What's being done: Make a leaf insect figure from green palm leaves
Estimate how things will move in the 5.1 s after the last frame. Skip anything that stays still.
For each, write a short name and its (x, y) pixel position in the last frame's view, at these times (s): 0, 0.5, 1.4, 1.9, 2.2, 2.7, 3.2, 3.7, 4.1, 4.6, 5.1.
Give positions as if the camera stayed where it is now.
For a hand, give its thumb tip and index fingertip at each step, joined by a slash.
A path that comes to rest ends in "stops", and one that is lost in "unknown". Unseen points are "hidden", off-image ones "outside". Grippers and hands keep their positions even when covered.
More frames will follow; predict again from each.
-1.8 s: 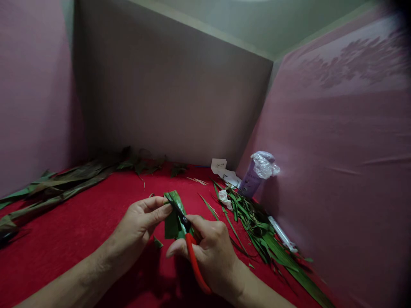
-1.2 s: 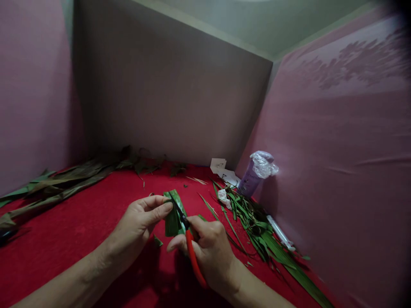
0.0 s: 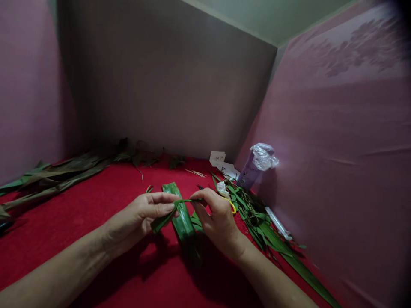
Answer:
small folded green leaf piece: (170, 214) (178, 211) (177, 212) (180, 205) (180, 204) (180, 209) (181, 215) (178, 217) (176, 210) (169, 221) (171, 218)
left hand: (175, 206)/(179, 200) (178, 216)/(183, 208) (173, 214)/(177, 206) (177, 209)/(180, 201) (175, 205)/(177, 200) (176, 211)/(177, 209) (180, 218)/(180, 216) (176, 223)/(173, 224) (178, 212)/(174, 214) (178, 208)/(176, 211) (179, 211)/(178, 210)
right hand: (196, 204)/(190, 202) (186, 213)/(184, 203) (186, 215)/(184, 209) (190, 209)/(186, 205) (188, 208)/(184, 202) (190, 209)/(185, 207) (187, 214)/(184, 203) (185, 217)/(182, 203) (185, 215)/(184, 196) (180, 224)/(177, 203) (193, 212)/(186, 196)

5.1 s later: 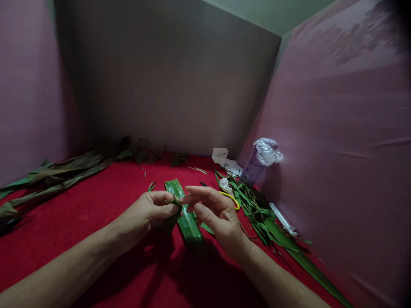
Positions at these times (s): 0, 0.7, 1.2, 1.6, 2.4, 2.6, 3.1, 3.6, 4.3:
small folded green leaf piece: (173, 214) (174, 199) (174, 198) (174, 200) (176, 210) (177, 209) (174, 211) (173, 209) (170, 214)
left hand: (181, 207)/(180, 206) (179, 200)/(179, 203) (178, 198)/(177, 199) (178, 198)/(175, 202) (179, 203)/(182, 200) (178, 200)/(181, 198) (179, 198)/(178, 201) (175, 191)/(176, 193) (172, 189)/(169, 188)
right hand: (195, 207)/(188, 191) (187, 210)/(180, 206) (185, 214)/(175, 203) (184, 210)/(180, 208) (185, 216)/(187, 225) (185, 215)/(187, 223) (181, 217)/(183, 225) (180, 219)/(182, 227) (178, 223)/(182, 229)

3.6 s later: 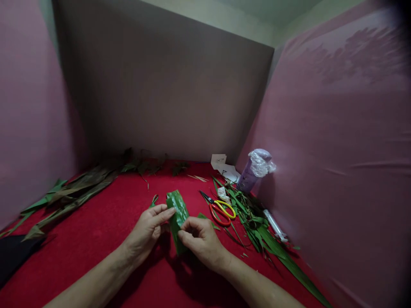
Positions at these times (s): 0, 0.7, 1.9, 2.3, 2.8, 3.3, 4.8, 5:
scissors with red and yellow handles: (216, 206) (216, 206) (216, 206) (216, 206) (216, 206) (216, 206) (188, 182) (174, 181)
small folded green leaf piece: (175, 226) (173, 231) (178, 219) (176, 216) (173, 209) (144, 195) (161, 187) (162, 188)
left hand: (176, 210)/(178, 211) (174, 209)/(172, 208) (180, 218)/(174, 222) (177, 213)/(174, 216) (174, 210)/(170, 215) (151, 196)/(142, 201) (161, 186)/(161, 183) (161, 186)/(161, 184)
right hand: (182, 233)/(184, 241) (180, 237)/(184, 243) (183, 225)/(184, 232) (184, 224)/(185, 231) (190, 216)/(186, 223) (192, 218)/(187, 224) (203, 190)/(195, 185) (190, 187)/(183, 183)

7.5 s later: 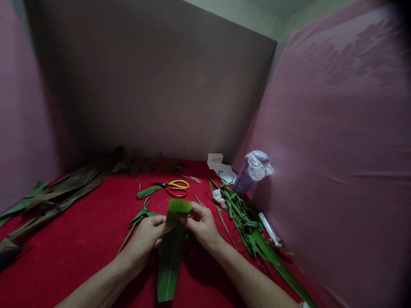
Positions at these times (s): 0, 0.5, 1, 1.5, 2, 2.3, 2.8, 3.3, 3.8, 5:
scissors with red and yellow handles: (171, 186) (171, 186) (171, 186) (171, 186) (171, 186) (171, 186) (171, 186) (171, 186) (171, 186) (175, 174)
long wide glossy green leaf: (173, 244) (181, 242) (177, 240) (173, 242) (174, 248) (172, 250) (174, 245) (174, 242) (172, 242) (170, 235)
left hand: (180, 223)/(176, 230) (175, 218)/(176, 219) (168, 212)/(173, 215) (173, 215)/(174, 215) (179, 221)/(180, 219) (179, 221)/(179, 220) (180, 226)/(179, 229) (183, 227)/(182, 226) (181, 228)/(175, 232) (176, 221)/(175, 224)
right hand: (182, 218)/(180, 215) (181, 221)/(176, 217) (185, 218)/(175, 218) (188, 220)/(175, 219) (178, 218)/(181, 221) (178, 219)/(182, 224) (183, 211)/(184, 221) (183, 212)/(186, 219) (182, 213)/(184, 217) (183, 185)/(179, 173)

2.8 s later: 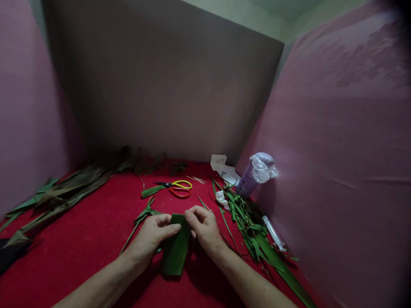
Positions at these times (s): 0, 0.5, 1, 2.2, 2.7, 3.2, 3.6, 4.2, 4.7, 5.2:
scissors with red and yellow handles: (175, 186) (175, 186) (175, 186) (177, 174) (200, 221) (210, 226) (209, 227) (209, 229) (207, 231) (208, 234)
long wide glossy green leaf: (177, 245) (177, 242) (174, 242) (170, 235) (163, 223) (160, 221) (161, 226) (162, 229) (159, 230) (157, 230)
left hand: (183, 226)/(182, 229) (186, 227)/(185, 226) (184, 228)/(178, 232) (179, 220)/(178, 224) (170, 209)/(170, 211) (167, 208)/(168, 206) (170, 214)/(172, 214) (169, 218)/(168, 219) (168, 218)/(166, 220) (167, 219)/(161, 222)
right hand: (186, 211)/(187, 222) (186, 212)/(189, 219) (185, 213)/(187, 217) (186, 185)/(183, 173) (205, 235)/(199, 216) (224, 230)/(199, 230) (224, 226)/(200, 232) (219, 228)/(198, 236) (223, 233)/(195, 238) (224, 232)/(197, 241)

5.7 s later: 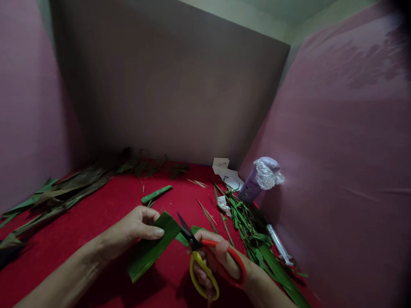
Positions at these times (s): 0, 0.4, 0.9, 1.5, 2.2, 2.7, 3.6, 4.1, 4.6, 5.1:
long wide glossy green leaf: (154, 246) (155, 246) (151, 242) (151, 237) (154, 237) (156, 236) (158, 244) (158, 253) (156, 256) (157, 257)
left hand: (166, 234)/(166, 234) (166, 234)/(163, 235) (162, 231)/(159, 232) (162, 225)/(159, 227) (163, 223)/(167, 223) (165, 223)/(165, 223) (166, 234)/(160, 236) (169, 241)/(162, 243) (168, 244)/(162, 244) (168, 246)/(163, 246)
right hand: (224, 246)/(192, 254) (209, 256)/(195, 252) (226, 242)/(197, 249) (228, 246)/(199, 252) (226, 245)/(198, 252) (222, 242)/(197, 250) (222, 239)/(195, 255) (220, 248)/(192, 257) (208, 257)/(189, 257) (201, 252)/(195, 249)

